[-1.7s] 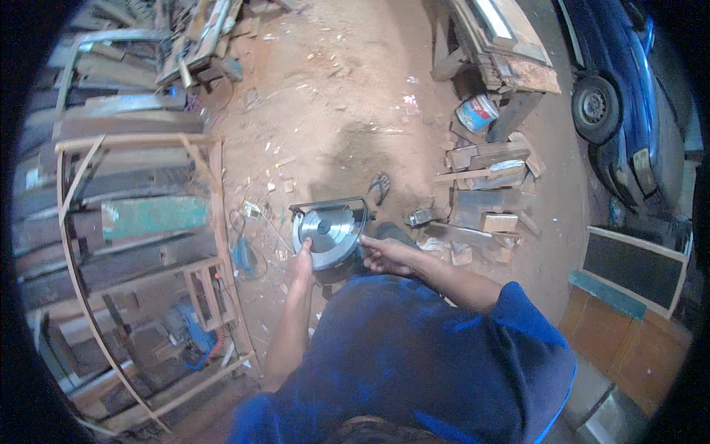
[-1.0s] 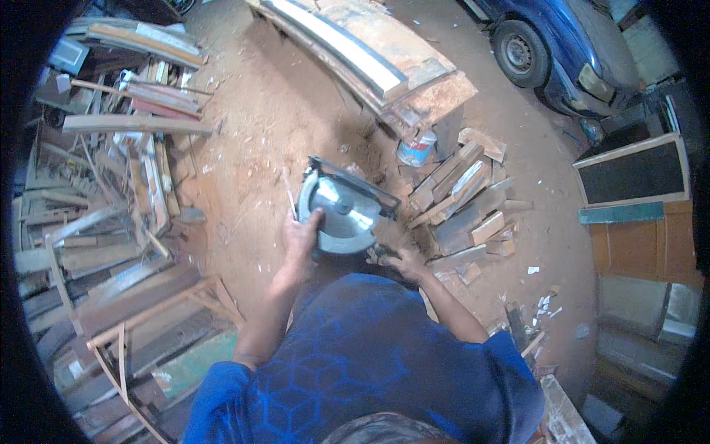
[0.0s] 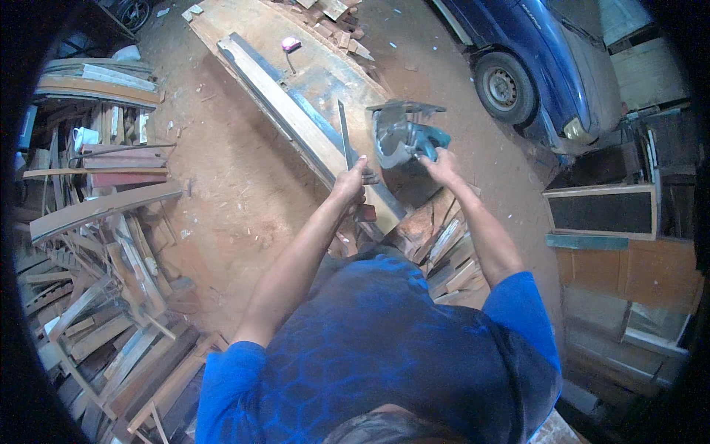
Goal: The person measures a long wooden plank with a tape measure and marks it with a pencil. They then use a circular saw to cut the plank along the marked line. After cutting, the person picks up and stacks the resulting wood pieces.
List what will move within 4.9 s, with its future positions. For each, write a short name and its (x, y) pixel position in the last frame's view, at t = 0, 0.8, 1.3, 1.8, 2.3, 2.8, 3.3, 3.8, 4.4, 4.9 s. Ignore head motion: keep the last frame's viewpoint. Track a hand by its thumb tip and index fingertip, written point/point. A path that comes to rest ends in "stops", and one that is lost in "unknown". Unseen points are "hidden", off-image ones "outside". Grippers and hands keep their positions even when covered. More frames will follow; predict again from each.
circular saw: (406, 135) (409, 132) (410, 134) (418, 136) (405, 136) (401, 133) (399, 139) (398, 139) (389, 135) (397, 132)
metal try square: (346, 144) (391, 163) (382, 125) (393, 128) (391, 146) (405, 120) (347, 159) (313, 138) (308, 109) (329, 99)
left hand: (364, 157)/(370, 176) (394, 112)/(411, 132) (396, 133)/(387, 152) (399, 140)/(388, 143) (390, 133)/(387, 147) (411, 138)/(394, 149) (354, 135)/(352, 148) (327, 138)/(328, 146) (329, 104)/(325, 115) (412, 136)/(400, 142)
right hand: (421, 159)/(432, 160) (406, 156)/(414, 115) (404, 155)/(412, 149) (393, 153)/(404, 156) (402, 154)/(412, 161) (408, 154)/(418, 161) (411, 149)/(411, 164) (415, 148)/(407, 161) (407, 158)/(418, 160) (418, 154)/(419, 162)

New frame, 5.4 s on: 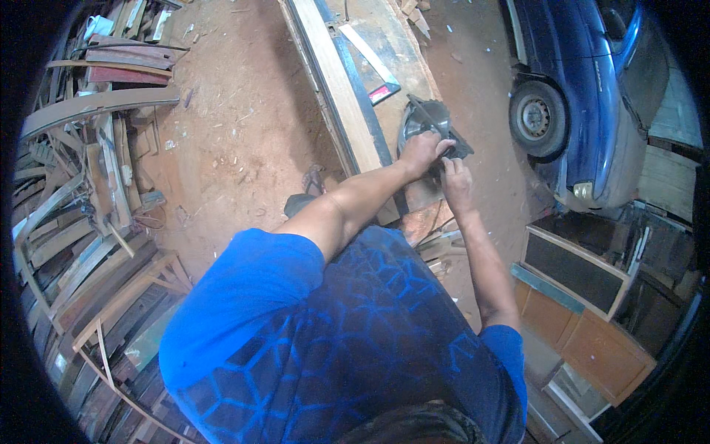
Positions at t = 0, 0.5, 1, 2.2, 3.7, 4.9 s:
circular saw: (428, 129) (433, 134) (434, 131) (465, 235) (478, 272) hidden
long grey wooden plank: hidden hidden hidden hidden (476, 306) (473, 265)
left hand: (450, 145)/(437, 145) (452, 133)/(435, 141) (432, 139)/(419, 142) (292, 206)/(287, 196) (390, 336)/(382, 332) (434, 338)/(427, 340)
right hand: (444, 173)/(445, 159) (448, 173)/(446, 163) (441, 154)/(433, 165) (430, 191)/(405, 191) (446, 377)/(444, 375) (475, 270)/(476, 267)

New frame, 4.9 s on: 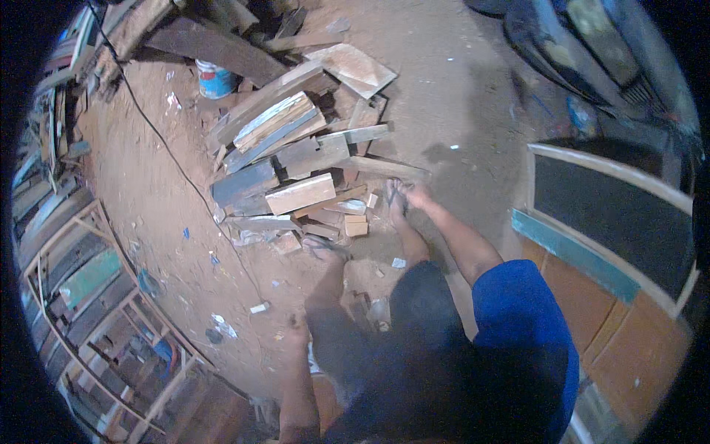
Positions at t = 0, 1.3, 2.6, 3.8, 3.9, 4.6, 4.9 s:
long grey wooden plank: (377, 168) (345, 158) (265, 152) stops
flat grey-brown board: hidden (307, 162) (385, 174) (316, 152) stops
wooden beam with whitish paint: (275, 138) (275, 138) (275, 138) (255, 114) (251, 115) (267, 129) (267, 129)
wide pale wooden board: (355, 69) (355, 69) (355, 69) (355, 69) (355, 69) (378, 60) (368, 55)
left hand: (303, 311)/(297, 313) (380, 298)/(370, 293) (373, 302)/(367, 296) (368, 301)/(361, 296) (368, 302)/(361, 297) (367, 301)/(363, 300) (373, 305)/(367, 305)
right hand: (400, 187)/(406, 184) (449, 205)/(448, 187) (410, 192)/(414, 174) (299, 86)/(307, 74) (298, 85)/(307, 73) (366, 63)/(365, 66) (401, 69)/(406, 63)

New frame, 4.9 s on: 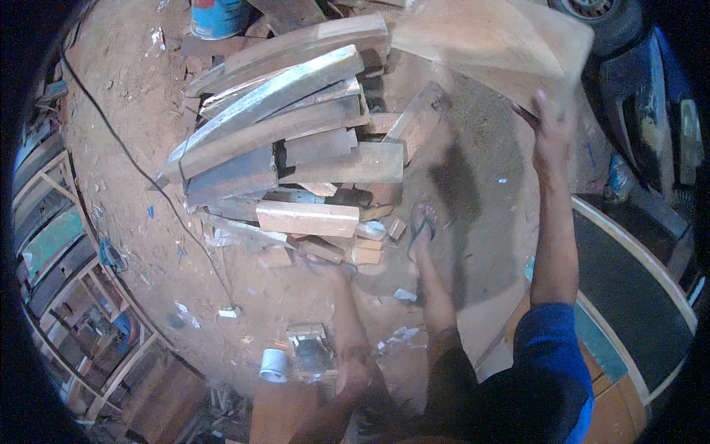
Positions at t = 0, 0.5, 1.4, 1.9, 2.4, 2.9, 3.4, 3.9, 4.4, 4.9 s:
wide pale wooden board: (494, 47) (349, 73) (279, 72) (257, 73) (257, 73) (257, 73) hidden hidden hidden hidden
thick weathered wood piece: (416, 119) (416, 119) (410, 142) (452, 154) (310, 105) hidden hidden hidden hidden hidden
short grey-brown plank: (246, 231) (246, 231) (246, 231) (246, 231) (246, 231) (246, 231) (246, 231) (259, 233) (312, 178) (335, 127)
left hand: (371, 364)/(362, 358) (376, 362)/(364, 351) (371, 366)/(359, 354) (373, 359)/(366, 350) (380, 355)/(371, 348) stops
right hand: (533, 92)/(536, 85) (491, 65)/(475, 51) (390, 139)/(417, 144) (472, 148)/(448, 144) (320, 123)/(328, 92) (327, 231)/(331, 205) (266, 178)/(251, 158) (289, 241)/(295, 226) (334, 217)/(341, 230) (317, 176)/(336, 166)

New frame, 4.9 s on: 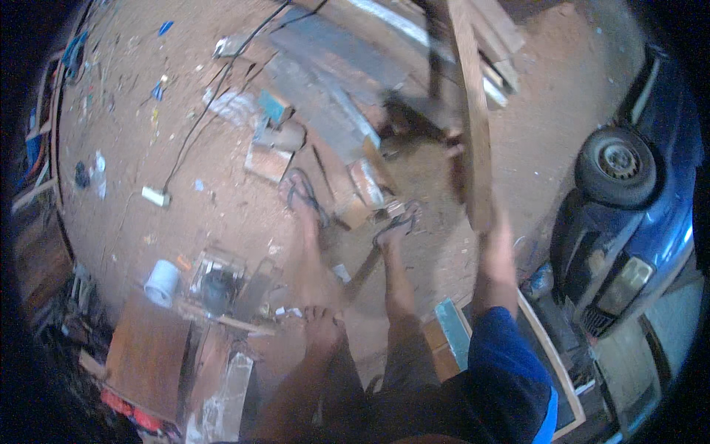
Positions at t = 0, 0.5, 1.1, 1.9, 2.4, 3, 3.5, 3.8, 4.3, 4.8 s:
short grey-brown plank: (472, 111) (504, 35) (504, 35) hidden hidden hidden hidden hidden hidden hidden
blue-grey painted plank: (322, 105) (323, 97) (384, 94) hidden hidden hidden hidden hidden hidden hidden
small grey wood offcut: (280, 135) (280, 135) (280, 135) (274, 130) outside hidden hidden hidden hidden hidden
square wooden block: (268, 163) (268, 163) (268, 163) (268, 163) (268, 163) (276, 162) (319, 170) (324, 181) (348, 229) (474, 201)
rough narrow wooden beam: (366, 181) (366, 181) (366, 181) (366, 181) (366, 181) (346, 135) (346, 141) (350, 152) (380, 206) (623, 205)
left hand: (338, 322)/(331, 312) (338, 323)/(329, 308) (341, 322)/(333, 313) (339, 324)/(332, 314) (301, 229)/(276, 214) (293, 173)/(253, 144) (297, 169)/(287, 171) (298, 175)/(310, 170) (318, 231)/(342, 215) (433, 203)/(456, 195)
right hand: (477, 136)/(467, 138) (339, 128)/(357, 109) (435, 159)/(457, 123) (285, 143)/(281, 119) (438, 23)/outside (353, 172)/(371, 157) (341, 152)/(347, 144) (346, 149)/(347, 150) (363, 200)/(369, 193) (559, 181)/(543, 162)

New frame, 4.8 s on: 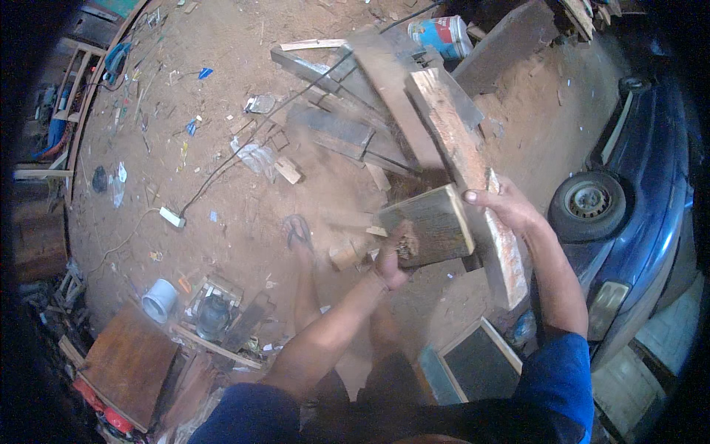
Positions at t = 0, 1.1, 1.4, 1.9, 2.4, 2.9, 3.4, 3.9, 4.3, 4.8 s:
square wooden block: (427, 228) (476, 164) (490, 70) hidden hidden hidden hidden hidden hidden hidden
rough narrow wooden beam: (472, 186) (518, 154) hidden hidden hidden hidden hidden hidden hidden hidden
short brown wood offcut: (315, 217) (315, 217) (315, 217) (315, 217) (335, 190) hidden hidden hidden hidden hidden
left hand: (396, 227)/(414, 225) (471, 157)/(470, 158) (498, 83)/(491, 92) (319, 299)/(314, 301) (311, 329)/(305, 327) (270, 385)/(281, 381) (364, 420)/(366, 414) (340, 411)/(345, 406) (295, 404)/(299, 401) (251, 351)/(244, 356)
right hand: (470, 199)/(468, 192) (515, 146)/(516, 141) (528, 51)/(534, 51) (368, 234)/(373, 216) (353, 211)/(358, 190) (459, 301)/(462, 290) (466, 267)/(475, 267) (339, 365)/(336, 353) (305, 365)/(301, 346) (265, 319)/(240, 305)

